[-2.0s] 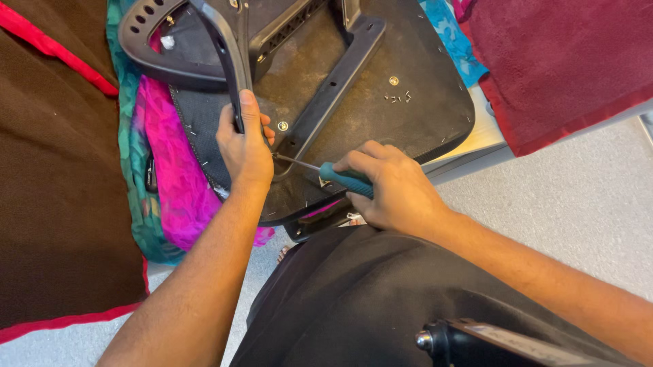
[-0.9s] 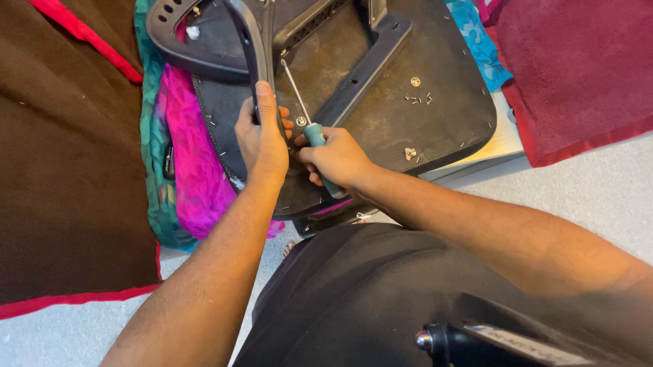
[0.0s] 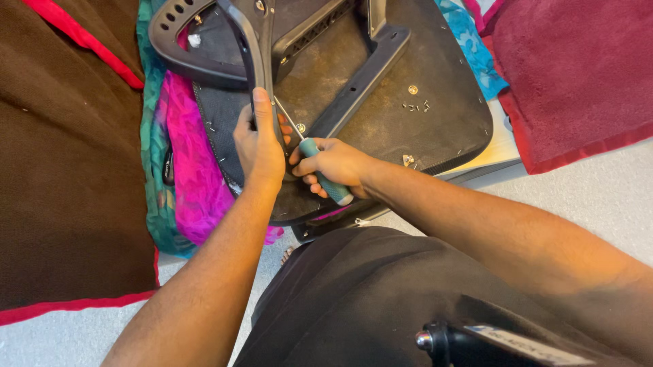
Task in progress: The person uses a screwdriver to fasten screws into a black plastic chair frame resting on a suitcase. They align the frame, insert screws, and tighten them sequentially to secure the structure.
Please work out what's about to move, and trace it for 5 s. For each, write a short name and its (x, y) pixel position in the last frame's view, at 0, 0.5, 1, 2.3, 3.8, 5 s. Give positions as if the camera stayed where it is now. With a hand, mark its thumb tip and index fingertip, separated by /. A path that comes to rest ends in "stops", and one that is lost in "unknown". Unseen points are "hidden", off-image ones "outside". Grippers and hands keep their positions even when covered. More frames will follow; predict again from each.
teal-handled screwdriver: (310, 151) (358, 185) (348, 182) (360, 170) (299, 124) (300, 124)
left hand: (259, 93)/(277, 110) (265, 99)/(274, 105) (269, 100)/(279, 107) (270, 101)/(279, 107) stops
right hand: (296, 169)/(294, 161) (373, 207)/(360, 178) (356, 200)/(348, 175) (365, 199)/(362, 163) (285, 147)/(299, 134) (283, 152)/(298, 133)

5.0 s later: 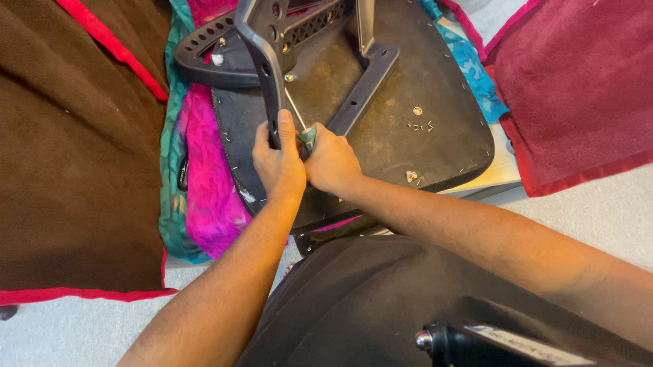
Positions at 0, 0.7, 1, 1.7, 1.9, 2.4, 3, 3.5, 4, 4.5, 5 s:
teal-handled screwdriver: (308, 135) (448, 118) (439, 118) (445, 118) (445, 118) (458, 114) (460, 39) (356, 183) (363, 190) (364, 189) (373, 175)
black plastic chair armrest frame: (273, 94) (274, 97) (274, 97) (272, 98) (274, 101) (277, 101) (276, 102) (264, 109) (274, 109) (268, 90) (264, 110)
left hand: (285, 115)/(290, 128) (287, 118)/(285, 122) (288, 118)/(285, 126) (286, 120)/(282, 126) (288, 122)/(281, 125) (291, 122)/(283, 125) (291, 122)/(283, 124) (275, 129)/(283, 128) (286, 132)/(290, 131) (288, 83)/(274, 81) (280, 115)/(273, 107)
right hand: (290, 161)/(306, 144) (432, 135)/(444, 120) (429, 136)/(439, 122) (426, 137)/(439, 125) (426, 137)/(438, 126) (445, 106)/(445, 117) (474, 37)/(471, 26) (369, 199)/(356, 175) (372, 202)/(359, 181) (375, 200)/(362, 179) (373, 196)/(373, 169)

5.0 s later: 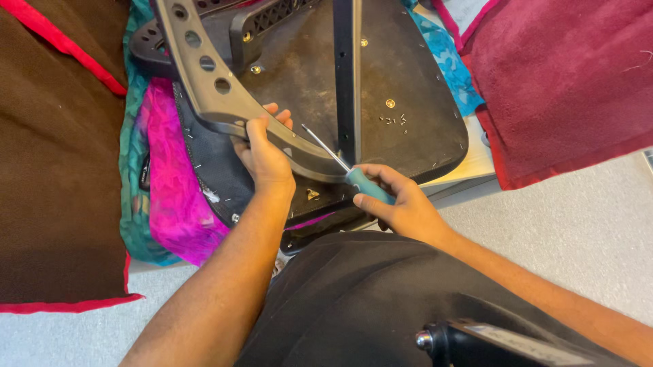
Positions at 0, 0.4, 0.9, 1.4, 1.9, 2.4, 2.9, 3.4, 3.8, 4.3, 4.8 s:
teal-handled screwdriver: (356, 177) (363, 164) (370, 156) (375, 145) (358, 140) (370, 160) (381, 156) (384, 141) (378, 143) (380, 163) (370, 160)
black plastic chair armrest frame: (243, 110) (258, 127) (278, 127) (294, 132) (290, 136) (304, 152) (309, 157) (309, 155) (308, 164) (309, 174) (305, 176)
left hand: (259, 116)/(253, 107) (270, 129)/(268, 124) (284, 100)/(270, 106) (295, 131)/(280, 120) (295, 121)/(272, 112) (308, 134)/(299, 121) (316, 139)/(307, 125) (315, 141)/(304, 136) (343, 149)/(312, 161) (345, 164)/(310, 128) (342, 161)/(305, 129)
right hand: (356, 200)/(356, 171) (358, 181)/(360, 157) (364, 171)/(368, 155) (370, 161)/(375, 142) (352, 156)/(354, 135) (371, 175)/(371, 154) (385, 170)/(383, 148) (393, 152)/(386, 133) (387, 155)/(379, 130) (388, 176)/(384, 148) (380, 172)/(371, 155)

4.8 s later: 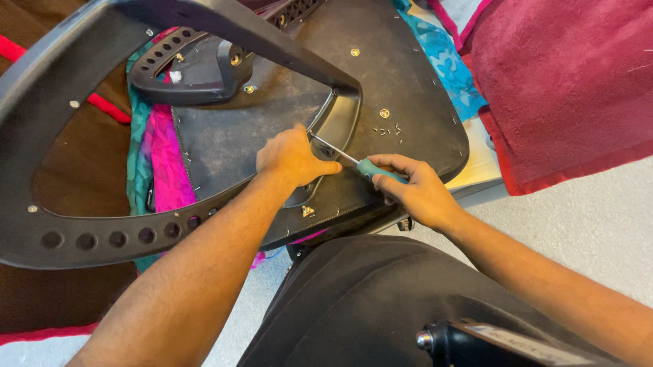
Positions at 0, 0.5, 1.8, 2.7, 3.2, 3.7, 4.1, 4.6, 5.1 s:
teal-handled screwdriver: (366, 168) (367, 166) (368, 162) (370, 156) (373, 152) (373, 150) (372, 156) stops
right hand: (376, 180)/(367, 164) (378, 172)/(366, 161) (389, 173)/(373, 153) (386, 176)/(382, 150) (387, 178)/(383, 145) (392, 176)/(383, 143) (388, 177)/(387, 157) (385, 171)/(376, 164) (386, 187)/(380, 155)

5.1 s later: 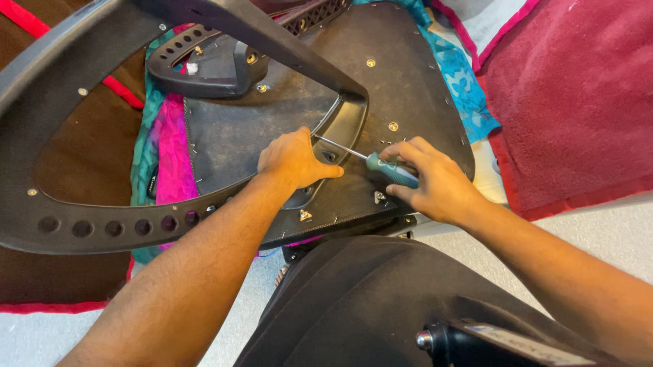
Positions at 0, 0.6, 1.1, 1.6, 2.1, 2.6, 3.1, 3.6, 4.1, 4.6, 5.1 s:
teal-handled screwdriver: (374, 162) (372, 160) (350, 119) (326, 127) (325, 122) (327, 122) (328, 124) (326, 126) (405, 137) (423, 136) (347, 152)
black plastic chair armrest frame: (301, 194) (300, 193) (303, 194) (304, 195) (303, 195) (303, 196) (303, 196) (304, 196) (304, 192) (304, 191) (307, 178)
left hand: (340, 175)/(306, 146) (340, 175)/(306, 146) (341, 176)/(307, 144) (342, 176)/(310, 146) (341, 176)/(308, 149) (341, 176)/(308, 148) (341, 177)/(306, 149) (342, 176)/(308, 148) (341, 173)/(305, 147) (341, 172)/(305, 146) (345, 140)/(308, 135)
right hand: (389, 192)/(386, 161) (380, 182)/(388, 158) (335, 138)/(340, 129) (316, 139)/(328, 135) (317, 136)/(322, 129) (317, 134)/(329, 130) (317, 136)/(328, 131) (320, 140)/(329, 136) (400, 151)/(406, 143) (403, 147)/(406, 145) (320, 166)/(344, 143)

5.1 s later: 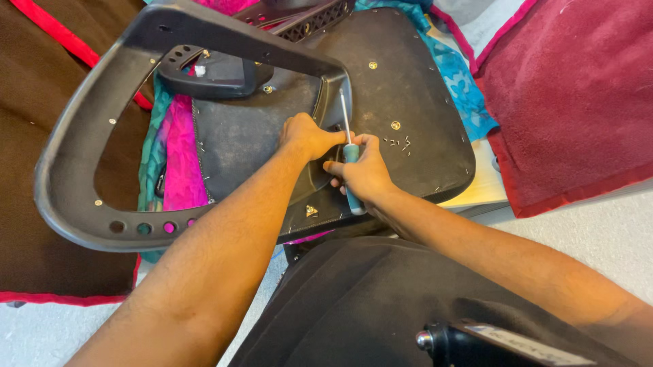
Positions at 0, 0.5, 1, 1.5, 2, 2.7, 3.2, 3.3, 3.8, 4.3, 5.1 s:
teal-handled screwdriver: (351, 153) (355, 152) (371, 134) (379, 159) (392, 178) (375, 166) (375, 160) (376, 159) (379, 155) (377, 155) (376, 160)
black plastic chair armrest frame: (311, 178) (307, 166) (318, 140) (334, 101) (330, 110) (345, 97) stops
left hand: (349, 141)/(312, 136) (300, 189)/(272, 180) (315, 165)/(292, 147) (334, 128)/(314, 120) (338, 129)/(320, 121) (340, 124)/(323, 125) (341, 125)/(324, 124) (341, 125)/(323, 123) (342, 125)/(323, 125) (341, 125)/(322, 126) (338, 126)/(323, 117)
right hand: (325, 166)/(348, 144) (331, 164)/(349, 146) (345, 138)/(364, 127) (374, 170)/(368, 141) (397, 192)/(387, 167) (383, 181)/(375, 159) (389, 168)/(373, 155) (394, 163)/(376, 154) (403, 155)/(382, 163) (401, 155)/(378, 164) (378, 181)/(377, 147)

